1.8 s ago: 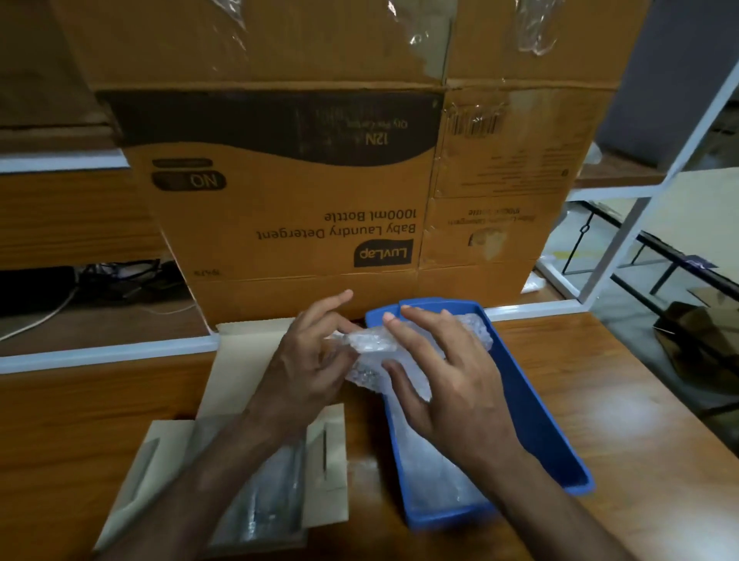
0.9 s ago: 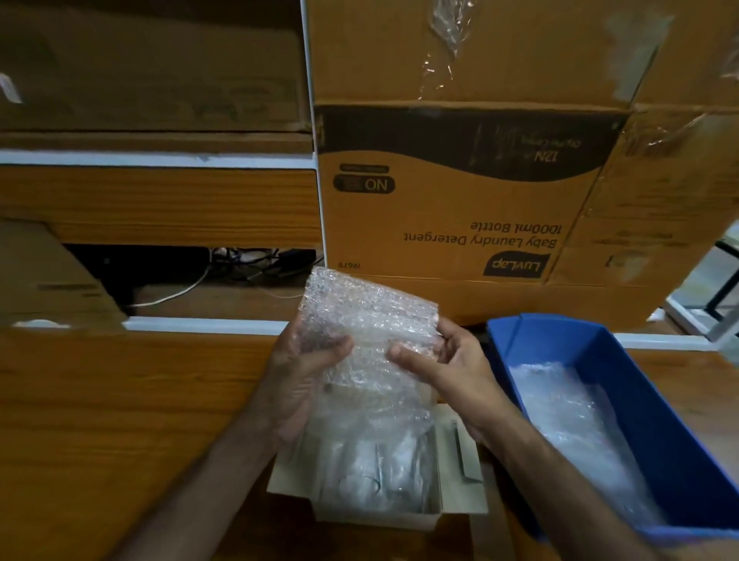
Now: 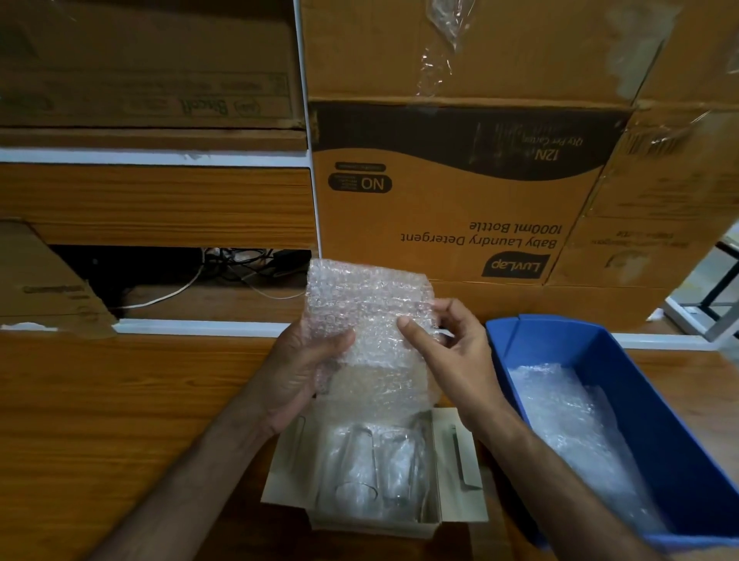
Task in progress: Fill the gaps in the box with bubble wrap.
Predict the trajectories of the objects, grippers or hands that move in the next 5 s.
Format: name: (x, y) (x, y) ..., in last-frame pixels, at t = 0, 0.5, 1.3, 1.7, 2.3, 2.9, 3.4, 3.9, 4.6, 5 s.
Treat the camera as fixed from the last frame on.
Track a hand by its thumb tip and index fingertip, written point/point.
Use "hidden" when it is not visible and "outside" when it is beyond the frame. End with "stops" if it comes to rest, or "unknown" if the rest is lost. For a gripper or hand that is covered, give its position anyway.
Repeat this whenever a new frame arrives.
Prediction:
bubble wrap sheet: (369, 345) (365, 354) (371, 365) (371, 363) (385, 397) (375, 395) (382, 395) (378, 396) (379, 393) (379, 399)
left hand: (355, 339)/(359, 309) (328, 356)/(345, 329) (330, 321)/(352, 331) (289, 307)/(354, 329) (357, 383)/(371, 363) (355, 385)/(354, 361) (365, 412)/(366, 403) (353, 401)/(366, 374) (361, 396)/(368, 380) (356, 408)/(365, 382)
right hand: (401, 317)/(415, 311) (402, 337)/(394, 344) (416, 338)/(424, 367) (407, 367)/(424, 386) (403, 375)/(404, 365) (405, 367)/(407, 349) (414, 394)/(397, 391) (401, 387)/(391, 374) (395, 405)/(393, 393) (404, 406)/(398, 386)

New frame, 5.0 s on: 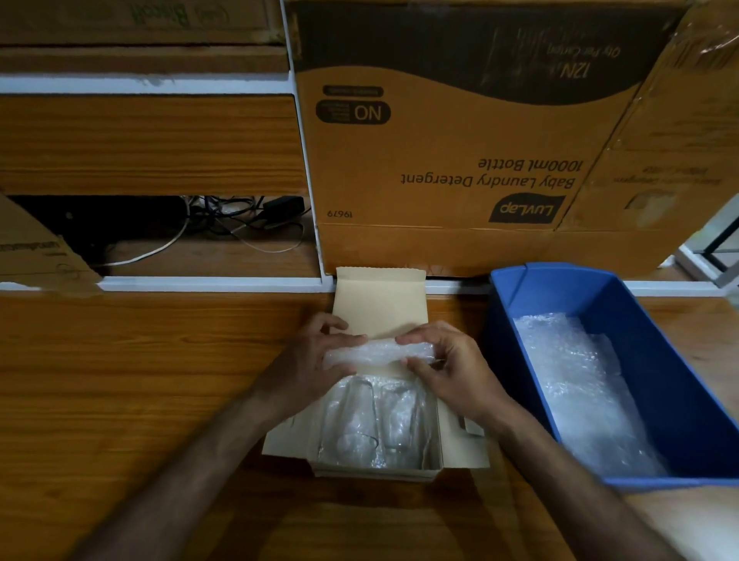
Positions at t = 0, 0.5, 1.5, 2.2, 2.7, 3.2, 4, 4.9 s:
bubble wrap sheet: (379, 353) (378, 372) (377, 374) (376, 372) hidden hidden (379, 375) (379, 375)
large bubble wrap sheet: (585, 393) (585, 393) (585, 393) (585, 393) (585, 393) (585, 393) (604, 398) (522, 316)
left hand: (355, 362)/(364, 336) (342, 390)/(349, 374) (380, 435)/(370, 371) (373, 405)/(374, 364) (444, 351)/(443, 309) (552, 343)/(542, 303) (598, 368)/(586, 317) (438, 236)/(450, 260)
right hand: (405, 359)/(399, 339) (403, 371)/(392, 349) (374, 433)/(384, 361) (381, 430)/(385, 356) (475, 365)/(487, 319) (570, 412)/(568, 346) (613, 383)/(602, 371) (520, 329)/(525, 277)

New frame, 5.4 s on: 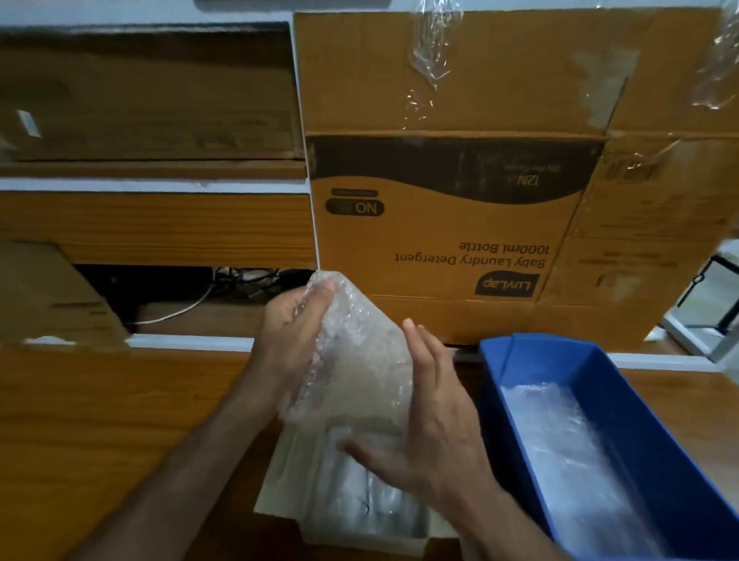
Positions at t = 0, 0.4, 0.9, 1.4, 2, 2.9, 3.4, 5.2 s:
large bubble wrap sheet: (352, 359) (334, 357) (360, 341) (349, 346) (358, 349) (372, 382) (364, 386) (368, 501)
left hand: (332, 277)/(341, 319) (287, 228)/(317, 255) (317, 363)/(306, 329) (278, 326)/(300, 326) (307, 343)/(300, 297) (322, 375)/(318, 365) (315, 390)/(318, 343) (335, 495)/(355, 476)
right hand: (340, 440)/(410, 320) (398, 345)/(386, 355) (418, 354)/(410, 327) (435, 342)/(412, 349) (412, 359)/(439, 307) (432, 362)/(425, 355) (416, 400)/(421, 360) (402, 525)/(386, 501)

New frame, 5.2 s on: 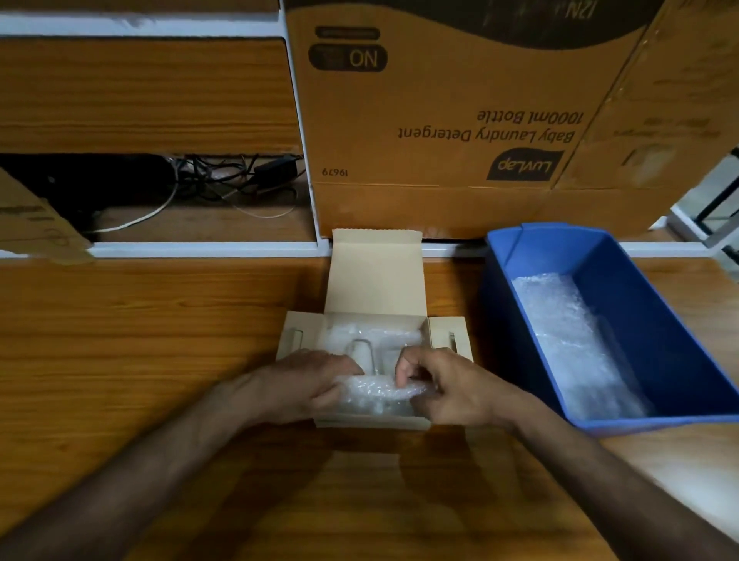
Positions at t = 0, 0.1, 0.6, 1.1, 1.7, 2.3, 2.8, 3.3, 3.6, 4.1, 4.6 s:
large bubble wrap sheet: (378, 390) (371, 398) (370, 412) (366, 411) (373, 416) stops
bubble wrap sheet: (574, 347) (574, 347) (574, 347) (574, 347) (574, 347) (574, 347) (574, 347) (574, 347) (574, 347) (574, 347) (588, 338)
left hand: (347, 387)/(365, 369) (343, 401)/(352, 381) (354, 405)/(357, 398) (321, 399)/(337, 395) (347, 404)/(372, 412) (344, 409)/(362, 403) (360, 400)/(343, 410) (431, 309)/(432, 273) (512, 300)/(509, 261) (546, 302)/(553, 259) (549, 296)/(567, 251)
right hand: (416, 408)/(399, 389) (408, 412)/(393, 397) (411, 407)/(394, 407) (413, 389)/(397, 380) (401, 426)/(371, 407) (417, 428)/(401, 414) (413, 408)/(398, 391) (457, 323)/(471, 273) (553, 316)/(571, 277) (554, 373)/(545, 337) (575, 331)/(558, 326)

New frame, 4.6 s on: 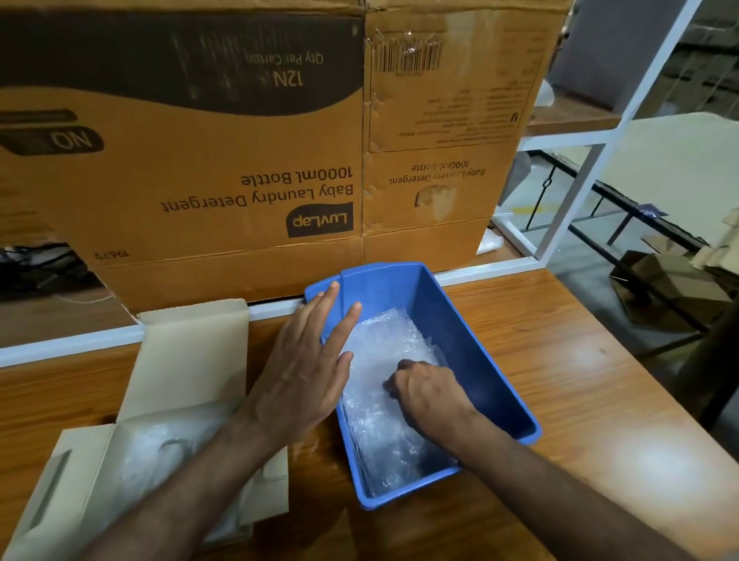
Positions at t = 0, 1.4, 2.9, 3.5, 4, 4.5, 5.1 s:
bubble wrap sheet: (389, 393) outside outside outside outside (39, 415) (117, 436)
left hand: (345, 355)/(351, 306) (0, 280)/(40, 279) (17, 370)/(26, 370) (8, 371)/(52, 327) (50, 401)/(51, 409) (109, 429)/(117, 378) (131, 450)/(134, 421)
right hand: (398, 379)/(389, 374) (125, 276)/(166, 243) (151, 342)/(98, 354) (124, 362)/(120, 321) (134, 386)/(113, 390) (130, 395)/(126, 357) (158, 425)/(176, 416)

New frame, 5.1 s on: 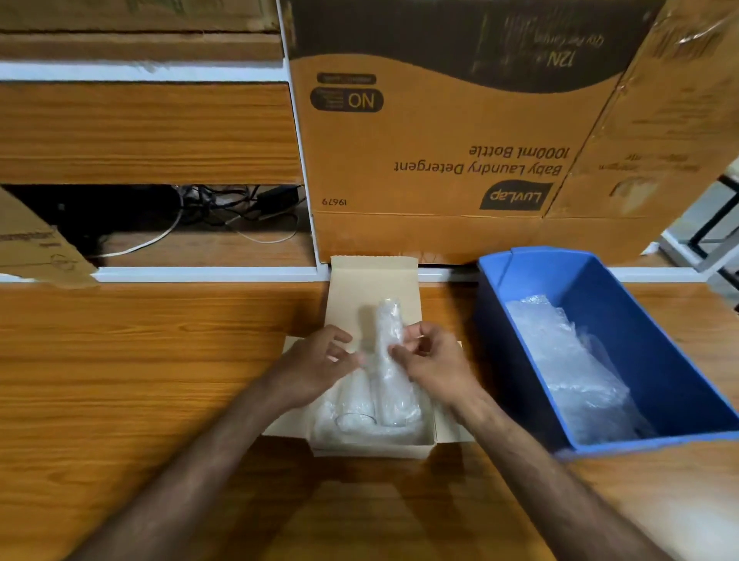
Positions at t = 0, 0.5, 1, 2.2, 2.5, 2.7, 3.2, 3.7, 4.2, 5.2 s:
bubble wrap sheet: (389, 344) (366, 381) (365, 390) (374, 397) (374, 397) (375, 392) hidden hidden hidden hidden
bubble wrap sheet: (566, 356) (566, 356) (566, 356) (566, 356) (566, 356) (566, 356) (566, 356) (566, 356) (555, 351) (460, 303)
left hand: (367, 360)/(357, 340) (368, 404)/(367, 373) (363, 403)/(371, 354) (365, 404)/(380, 363) (378, 413)/(373, 361) (389, 424)/(375, 364) (416, 366)/(422, 318) (549, 333)/(553, 288) (544, 328)/(556, 282) (448, 272)/(439, 240)
right hand: (386, 346)/(396, 343) (369, 380)/(376, 374) (374, 414)/(367, 386) (380, 418)/(387, 377) (382, 427)/(385, 385) (382, 427)/(383, 385) (434, 387)/(439, 332) (576, 376)/(581, 323) (592, 367)/(567, 346) (518, 243)/(511, 248)

